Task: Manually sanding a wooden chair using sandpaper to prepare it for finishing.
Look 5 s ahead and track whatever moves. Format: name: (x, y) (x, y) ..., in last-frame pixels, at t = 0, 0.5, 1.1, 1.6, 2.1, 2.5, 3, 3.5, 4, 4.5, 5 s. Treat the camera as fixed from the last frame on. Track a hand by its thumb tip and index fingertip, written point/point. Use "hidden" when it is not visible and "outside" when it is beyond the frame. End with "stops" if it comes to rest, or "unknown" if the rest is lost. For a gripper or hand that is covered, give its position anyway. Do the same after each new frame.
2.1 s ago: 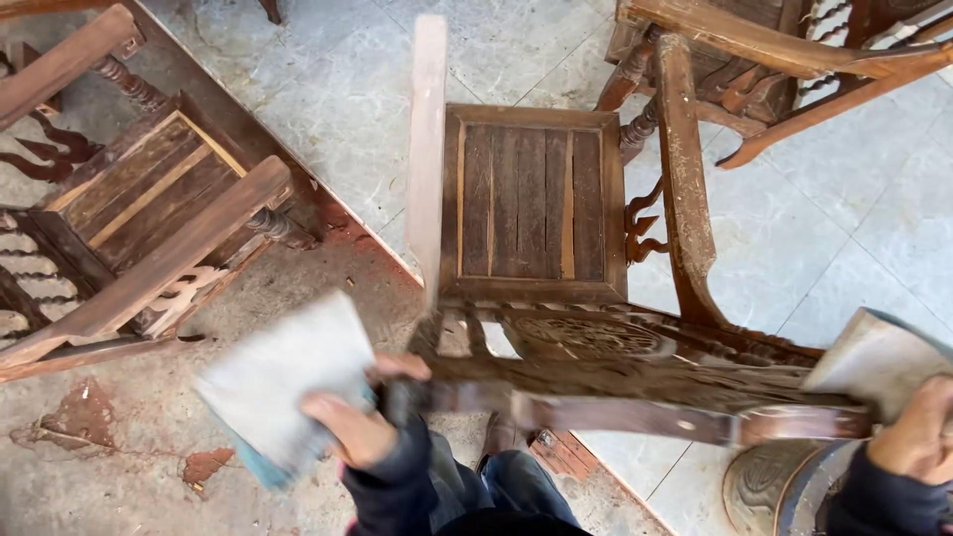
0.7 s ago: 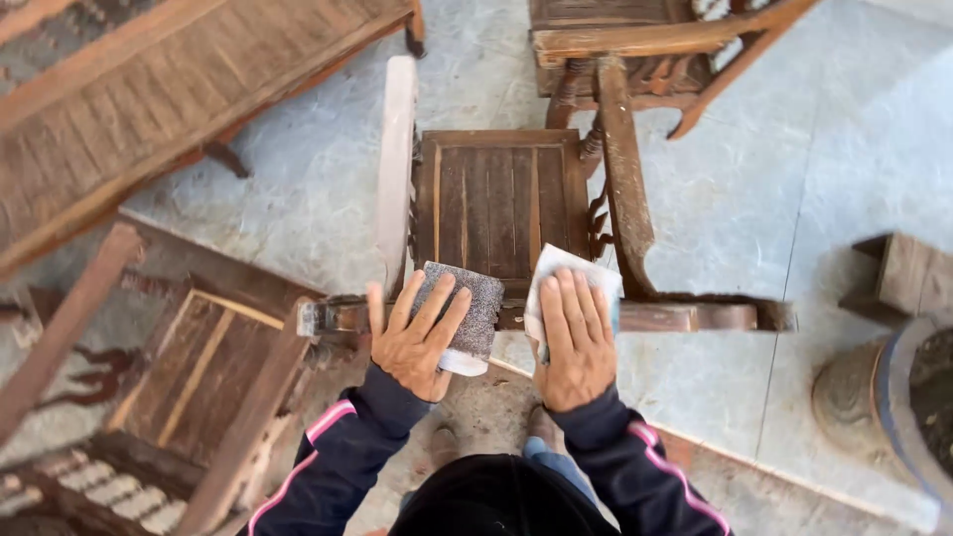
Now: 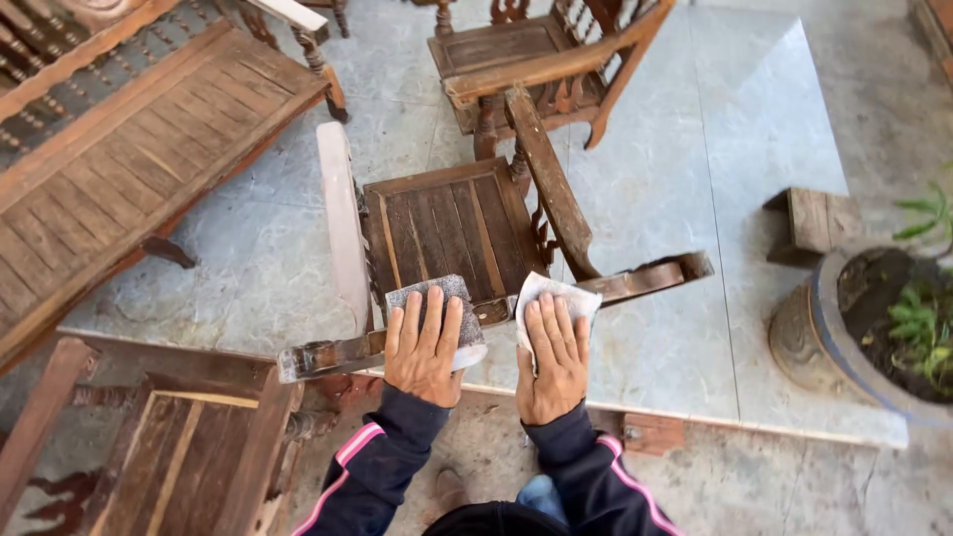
dark gray folded sandpaper: (436, 320) (486, 313) (472, 308) (441, 324) (445, 309) (440, 308) (433, 305) (433, 309) (440, 310) stops
whitish folded sandpaper: (557, 313) (550, 278) (535, 286) (619, 274) (579, 273) (605, 270) (584, 278) (588, 250) (555, 298) (529, 272) (554, 291)
left hand: (463, 350)/(454, 297) (514, 342)/(503, 299) (507, 341)/(489, 292) (470, 345)/(461, 298) (481, 331)/(460, 285) (474, 330)/(456, 285) (472, 327)/(449, 285) (470, 330)/(445, 284) (469, 332)/(451, 283) stops
right hand: (554, 309)/(557, 278) (545, 322)/(535, 280) (538, 331)/(523, 288) (604, 312)/(582, 284) (562, 317)/(549, 283) (593, 311)/(571, 283) (570, 317)/(560, 280) (571, 294)/(565, 252) (529, 335)/(523, 287) (511, 319)/(509, 272) (534, 333)/(526, 290)

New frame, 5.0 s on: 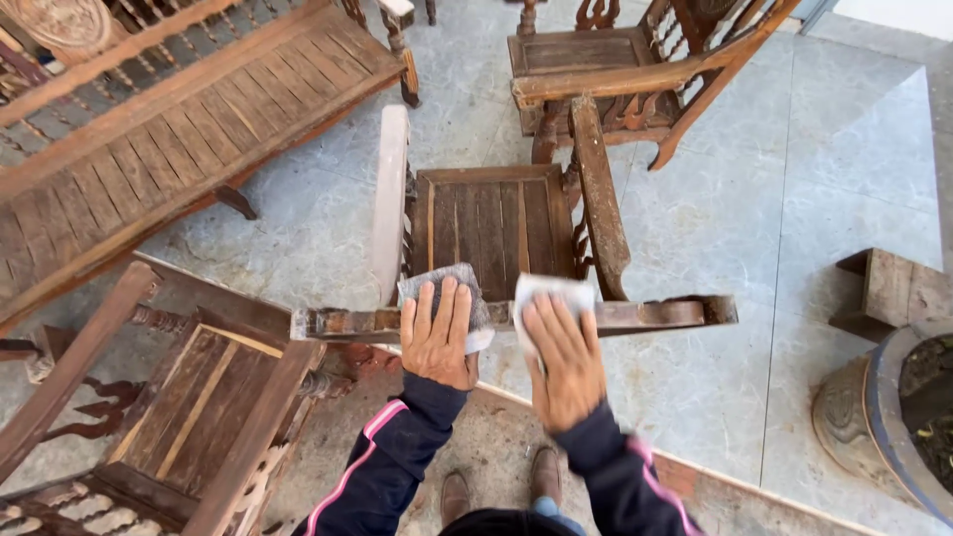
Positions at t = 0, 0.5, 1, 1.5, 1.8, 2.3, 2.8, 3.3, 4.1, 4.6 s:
dark gray folded sandpaper: (444, 308) (438, 309) (440, 310) (501, 316) (508, 313) (512, 319) (435, 318) (426, 313) (427, 313) (486, 319)
whitish folded sandpaper: (554, 311) (613, 309) (538, 320) (644, 313) (646, 308) (656, 312) (612, 309) (570, 308) (621, 293) (564, 311)
left hand: (468, 339)/(460, 290) (467, 336)/(457, 292) (470, 336)/(457, 291) (509, 348)/(499, 301) (535, 345)/(510, 297) (536, 353)/(516, 305) (471, 344)/(450, 296) (461, 339)/(444, 295) (462, 341)/(443, 295) (515, 351)/(505, 296)
right hand: (527, 347)/(527, 305) (578, 338)/(587, 300) (530, 345)/(541, 307) (616, 343)/(626, 309) (619, 341)/(629, 306) (628, 342)/(638, 308) (581, 334)/(580, 300) (542, 335)/(546, 298) (590, 325)/(595, 289) (543, 341)/(539, 298)

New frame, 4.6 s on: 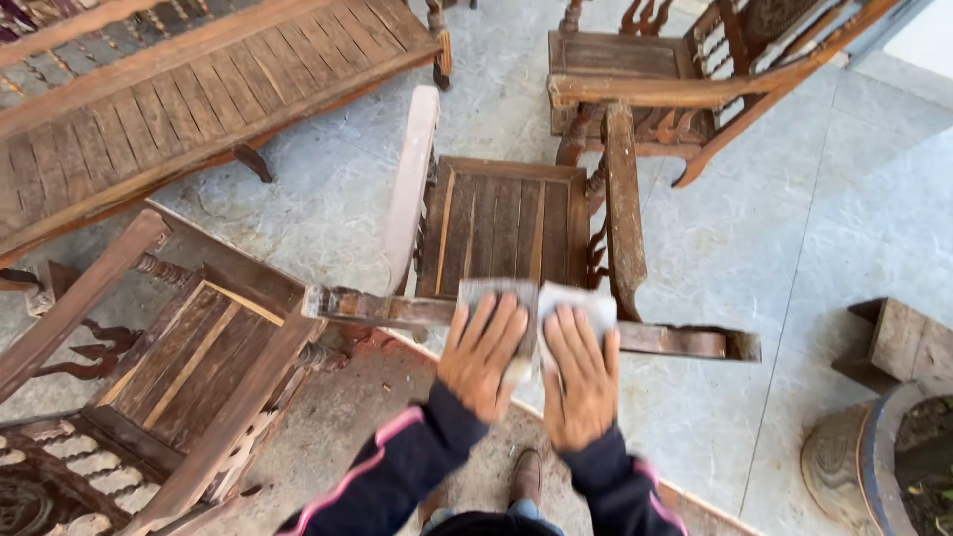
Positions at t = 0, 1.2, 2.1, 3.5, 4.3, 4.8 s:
dark gray folded sandpaper: (496, 322) (497, 310) (453, 318) (478, 313) (390, 325) (469, 325)
whitish folded sandpaper: (576, 323) (571, 306) (582, 313) (578, 308) (644, 328) (627, 313)
left hand: (522, 358)/(518, 301) (526, 358)/(517, 303) (481, 347)/(465, 302) (504, 347)/(489, 300) (428, 347)/(413, 306) (506, 356)/(494, 310)
right hand: (551, 351)/(552, 307) (545, 351)/(547, 307) (559, 350)/(564, 309) (566, 350)/(568, 308) (614, 359)/(615, 318) (599, 358)/(602, 317)

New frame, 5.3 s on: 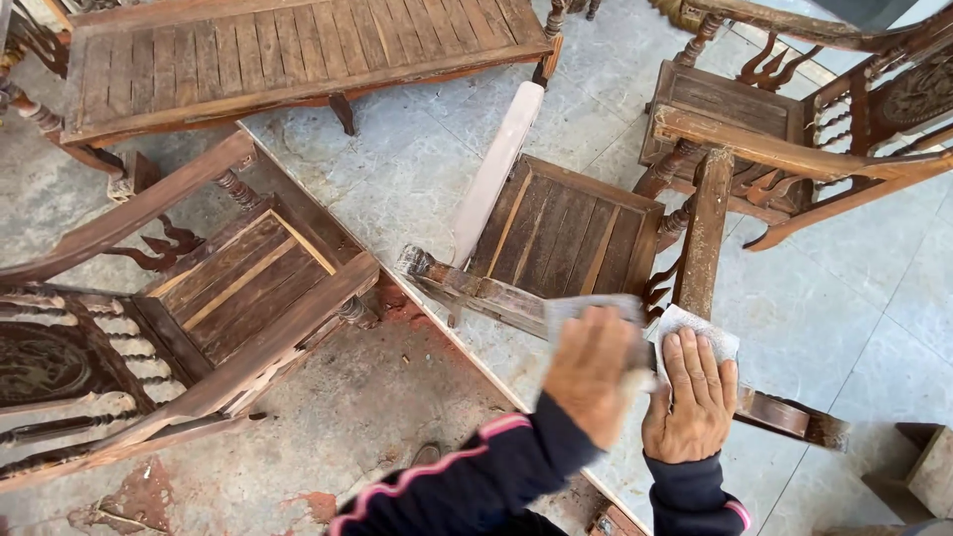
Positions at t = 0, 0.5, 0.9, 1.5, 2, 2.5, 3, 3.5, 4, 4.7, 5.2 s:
dark gray folded sandpaper: (597, 338) (615, 331) (449, 276) (439, 242) (451, 240) (457, 243) (460, 248) (461, 247) (455, 245) stops
whitish folded sandpaper: (695, 344) (705, 342) (680, 338) (609, 326) (584, 312) (512, 300) (520, 302) (527, 300) (569, 294) (510, 297) (492, 278)
left hand: (612, 367)/(605, 319) (614, 366)/(620, 315) (472, 301)/(465, 263) (441, 251)/(431, 212) (447, 255)/(435, 211) (446, 253)/(439, 213) (447, 253)/(441, 217) (442, 251)/(442, 221) (442, 261)/(440, 225) (439, 255)/(437, 224) (438, 254)/(438, 227)
right hand: (663, 378)/(672, 338) (665, 379)/(676, 337) (680, 376)/(677, 331) (588, 363)/(570, 324) (566, 338)/(545, 305) (509, 326)/(484, 288) (521, 329)/(493, 289) (518, 323)/(495, 281) (594, 312)/(571, 286) (511, 319)/(492, 281) (499, 304)/(479, 270)

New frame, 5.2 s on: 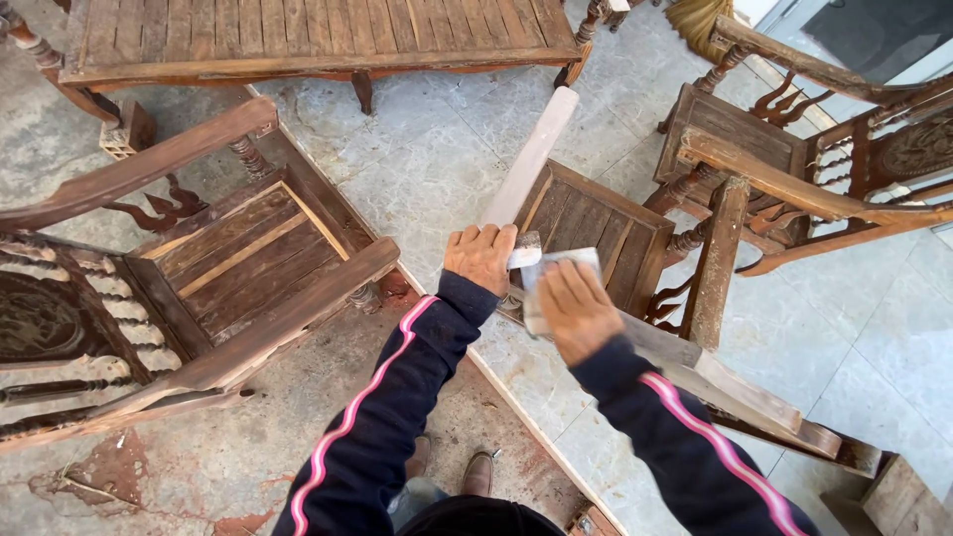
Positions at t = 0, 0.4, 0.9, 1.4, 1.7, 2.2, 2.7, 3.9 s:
whitish folded sandpaper: (563, 289) (563, 287) (582, 310) (672, 358) (607, 322) (605, 316) stops
right hand: (564, 315)/(553, 280) (565, 313)/(552, 279) (579, 331)/(565, 295) (673, 376)/(653, 341) (616, 351)/(603, 308) (604, 331)/(604, 302) (605, 326)/(600, 293) (594, 337)/(580, 299)

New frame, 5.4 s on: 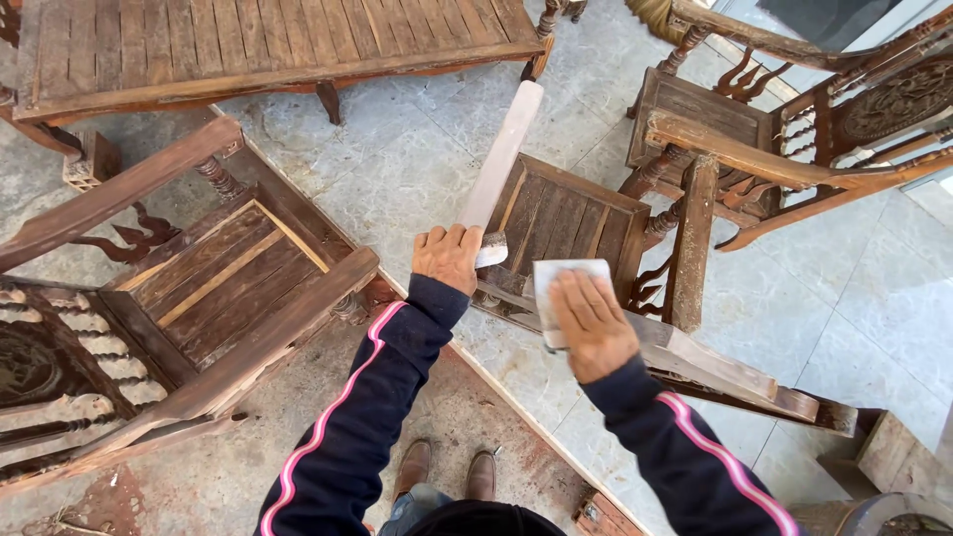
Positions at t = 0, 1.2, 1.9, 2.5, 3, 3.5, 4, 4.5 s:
whitish folded sandpaper: (573, 301) (529, 288) (553, 302) (566, 296) (628, 334) (632, 326) (640, 345) (620, 338)
right hand: (577, 324)/(564, 286) (527, 326)/(514, 285) (561, 330)/(547, 294) (573, 310)/(552, 280) (631, 356)/(613, 319) (637, 350)/(620, 307) (632, 367)/(624, 327) (606, 349)/(599, 312)

